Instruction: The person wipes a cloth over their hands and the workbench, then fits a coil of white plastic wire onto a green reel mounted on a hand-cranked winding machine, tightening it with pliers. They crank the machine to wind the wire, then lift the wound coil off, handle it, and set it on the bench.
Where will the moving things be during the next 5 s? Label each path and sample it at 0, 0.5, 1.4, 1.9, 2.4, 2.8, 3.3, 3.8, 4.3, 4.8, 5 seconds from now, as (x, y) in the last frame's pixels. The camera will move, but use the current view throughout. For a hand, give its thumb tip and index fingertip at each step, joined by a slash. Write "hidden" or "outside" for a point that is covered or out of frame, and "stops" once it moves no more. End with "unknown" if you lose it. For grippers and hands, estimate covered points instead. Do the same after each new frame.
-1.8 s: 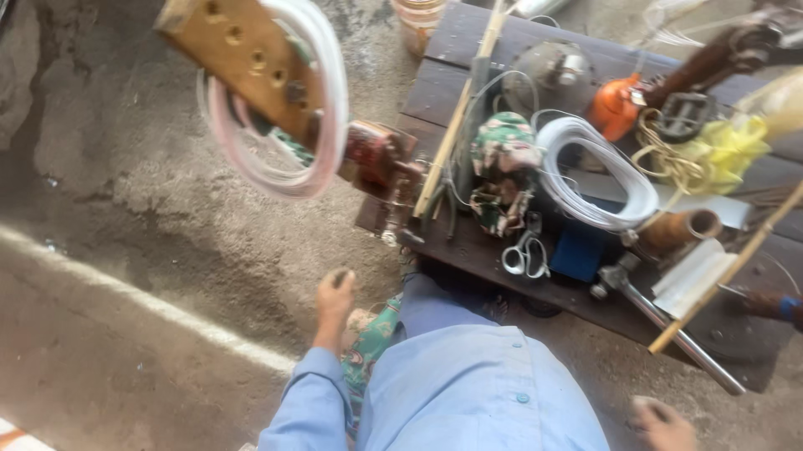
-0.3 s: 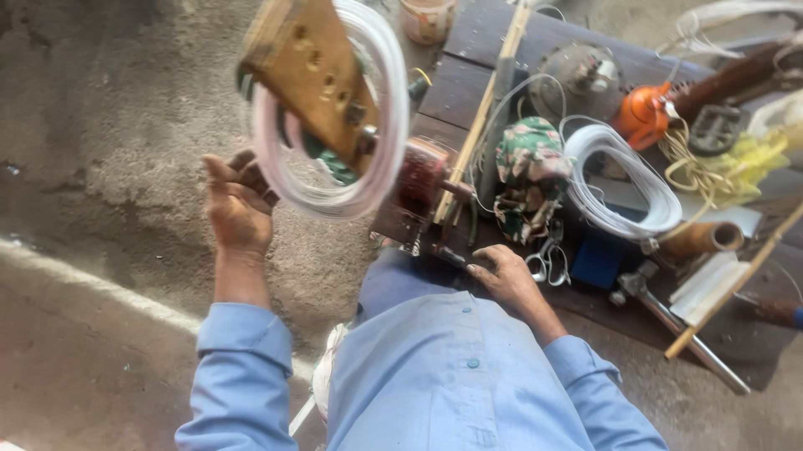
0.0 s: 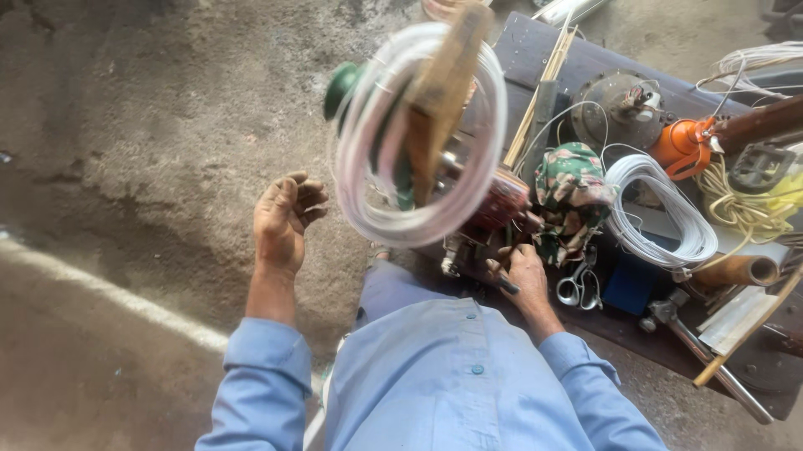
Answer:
dark-handled pliers: hidden hidden (576, 336) (620, 295) (557, 288) (490, 217) (447, 173) (438, 177) (436, 157) (450, 150) (454, 159)
coil of white wire: (418, 135) (418, 135) (418, 135) (418, 135) (401, 165) (398, 164) (372, 160) (365, 161) (360, 159) (368, 155) (375, 159)
green stepped reel: (370, 110) (370, 110) (370, 110) (367, 141) (359, 140) (367, 134) (326, 137) (320, 137) (320, 132) (329, 131) (339, 132)
wooden winder arm with holes: (442, 94) (572, 158) (499, 181) (458, 157) (445, 146) (473, 126) (417, 127) (404, 125) (400, 129) (397, 133) (408, 128)
small metal nut: hidden hidden hidden hidden hidden hidden (389, 150) (389, 150) (389, 135) (398, 137) (402, 137)
left hand: (286, 183)/(301, 178) (248, 171)/(258, 152) (277, 192)/(280, 182) (269, 180)/(312, 146) (310, 189)/(355, 138) (317, 169)/(351, 143) (282, 166)/(329, 127) (279, 163)/(325, 125) (282, 140)/(328, 111) (297, 127)/(333, 102) (301, 133)/(336, 113)
right hand: (491, 262)/(502, 253) (451, 227)/(457, 224) (525, 352)/(533, 333) (549, 331)/(564, 297) (513, 311)/(538, 270) (516, 263)/(525, 231) (503, 218)/(501, 186) (476, 218)/(473, 189) (462, 210)/(474, 179) (487, 162)/(496, 147) (507, 198)/(487, 173)

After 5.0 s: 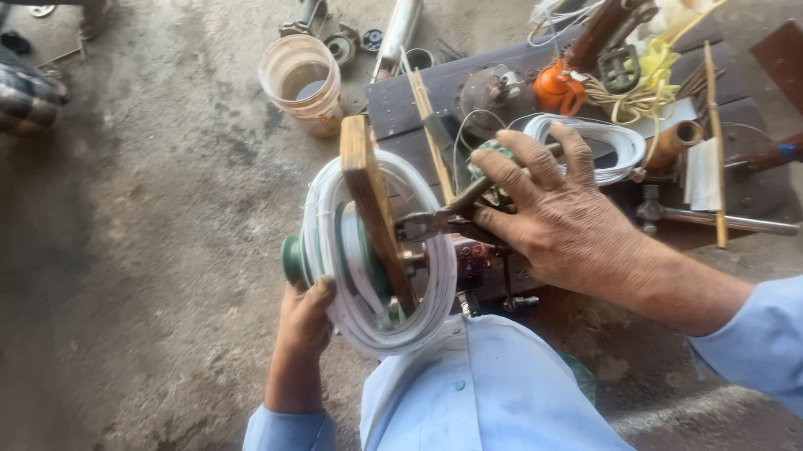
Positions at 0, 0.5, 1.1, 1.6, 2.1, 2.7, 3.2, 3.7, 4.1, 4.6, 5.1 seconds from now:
dark-handled pliers: (449, 219) (454, 220) (455, 211) (445, 217) (450, 217) (452, 216) (453, 213) (454, 213) (492, 198) (535, 245) hidden
coil of white wire: (379, 253) (378, 250) (380, 247) (370, 250) (375, 249) (377, 249) (379, 247) (378, 248) (371, 250) (410, 225) (410, 225)
green stepped reel: (336, 253) (337, 252) (340, 251) (331, 256) (335, 252) (337, 253) (340, 250) (340, 250) (334, 254) (368, 225) (368, 226)
wooden winder arm with holes: (373, 207) (374, 205) (374, 204) (365, 209) (369, 206) (372, 205) (375, 206) (373, 204) (368, 202) (412, 180) (416, 184)
left hand: (325, 280)/(332, 244) (326, 276)/(331, 239) (327, 275)/(330, 240) (319, 282)/(328, 244) (321, 275)/(329, 243) (323, 277)/(333, 243) (326, 274)/(332, 241) (326, 275)/(335, 241) (325, 282)/(333, 241) (357, 253)/(367, 234) (358, 262)/(369, 231)
right hand: (506, 219)/(478, 212) (482, 214)/(475, 183) (513, 212)/(506, 195) (477, 209)/(483, 186) (497, 224)/(483, 204) (501, 218)/(489, 207) (490, 224)/(491, 210) (478, 210)/(498, 203) (524, 218)/(539, 213) (530, 257)/(537, 233) (455, 221)/(443, 193)

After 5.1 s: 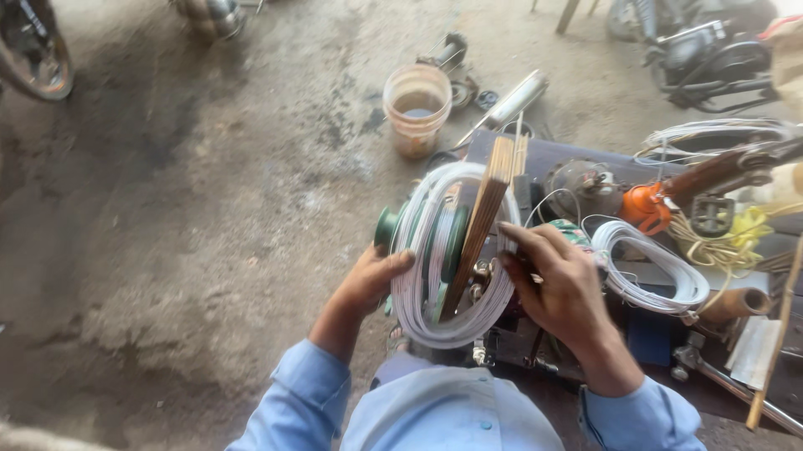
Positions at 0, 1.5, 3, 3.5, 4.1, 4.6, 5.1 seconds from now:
coil of white wire: (454, 256) (435, 253) (419, 260) (421, 261) (420, 262) (407, 261) (397, 259)
green stepped reel: (423, 236) (411, 234) (391, 246) (390, 246) (386, 248) (373, 252) (357, 247)
wooden winder arm with holes: (483, 219) (471, 219) (438, 227) (442, 226) (434, 226) (418, 222) (401, 212)
small metal nut: hidden hidden hidden (455, 249) (455, 254) (496, 266) (538, 278)
left hand: (406, 256)/(423, 240) (398, 255)/(418, 231) (373, 271)/(399, 243) (377, 268)/(400, 237) (373, 270)/(397, 238) (355, 269)/(380, 246) (343, 267)/(369, 236)
right hand: (508, 258)/(510, 230) (468, 246)/(468, 214) (459, 255)/(465, 237) (463, 259)/(473, 245) (461, 265)/(481, 257) (449, 267)/(464, 244) (531, 287)/(560, 288)

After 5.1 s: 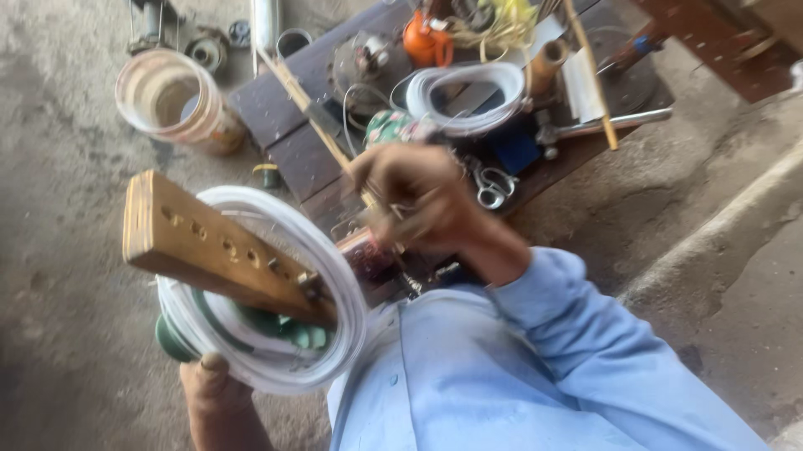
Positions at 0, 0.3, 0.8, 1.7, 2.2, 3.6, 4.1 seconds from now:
coil of white wire: (263, 291) (265, 288) (285, 277) (248, 285) (235, 281) (220, 327) (212, 355)
green stepped reel: (213, 323) (215, 324) (238, 299) (215, 309) (225, 298) (213, 315) (218, 318)
wooden winder arm with holes: (220, 251) (224, 244) (212, 251) (201, 297) (191, 271) (100, 399) (67, 382)
small metal nut: (376, 207) (474, 192) (457, 209) (411, 254) (411, 254) hidden hidden
left hand: (211, 362)/(220, 296) (216, 360)/(228, 293) (234, 337)/(243, 279) (226, 318)/(237, 266) (217, 314)/(229, 270) (164, 339)/(214, 307) (163, 332)/(225, 315)
right hand: (371, 230)/(394, 206) (465, 195)/(477, 193) (434, 220)/(423, 202) (269, 346)/(254, 278) (251, 343)/(239, 281) (235, 406)/(242, 384) (217, 430)/(233, 400)

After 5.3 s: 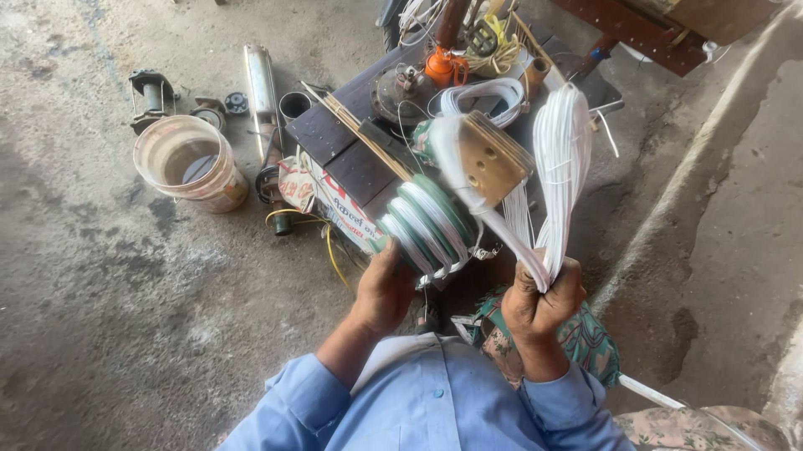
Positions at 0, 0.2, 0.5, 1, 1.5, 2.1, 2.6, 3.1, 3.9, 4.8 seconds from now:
coil of white wire: (533, 194) (529, 190) (534, 180) (551, 207) (511, 207) (526, 189) (566, 160) (602, 190) (585, 222) (544, 169)
left hand: (388, 241)/(420, 226) (384, 240)/(419, 225) (375, 241)/(419, 231) (371, 248)/(414, 235) (373, 249)/(412, 233) (375, 237)/(414, 222) (396, 244)/(423, 219) (384, 240)/(422, 219) (380, 237)/(422, 218) (367, 255)/(407, 223)
right hand: (527, 263)/(534, 261) (527, 254)/(528, 256) (520, 250)/(527, 254) (534, 273)/(525, 272) (494, 280)/(499, 286) (549, 244)/(515, 238) (539, 249)/(525, 239) (549, 255)/(541, 252) (541, 242)/(523, 215) (483, 213)/(476, 195)

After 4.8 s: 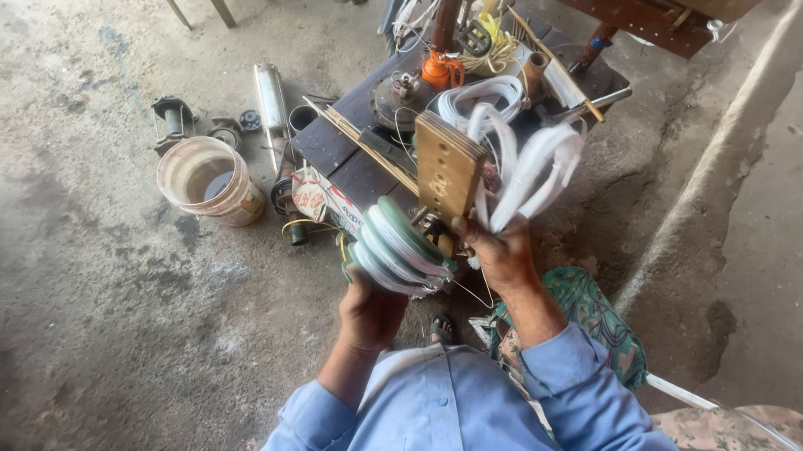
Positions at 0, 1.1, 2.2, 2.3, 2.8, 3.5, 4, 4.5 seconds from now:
coil of white wire: (521, 175) (564, 249) (722, 316) (720, 311) (660, 251) (622, 253) (658, 271) (698, 308)
green stepped reel: (397, 248) (405, 304) (652, 282) (648, 276) (595, 236) (593, 244) (583, 261) (526, 218)
left hand: (348, 270)/(392, 235) (369, 330)/(395, 292) (609, 282)/(638, 278) (608, 279)/(633, 276) (594, 266)/(601, 267) (594, 270)/(592, 264) (565, 265)/(583, 265) (524, 212)/(521, 210)
right hand: (461, 223)/(456, 205) (527, 276)/(519, 274) (645, 332)/(650, 305) (649, 328)/(656, 301) (623, 272)/(646, 249) (608, 255)/(612, 248) (659, 273)/(660, 268) (695, 319)/(695, 309)

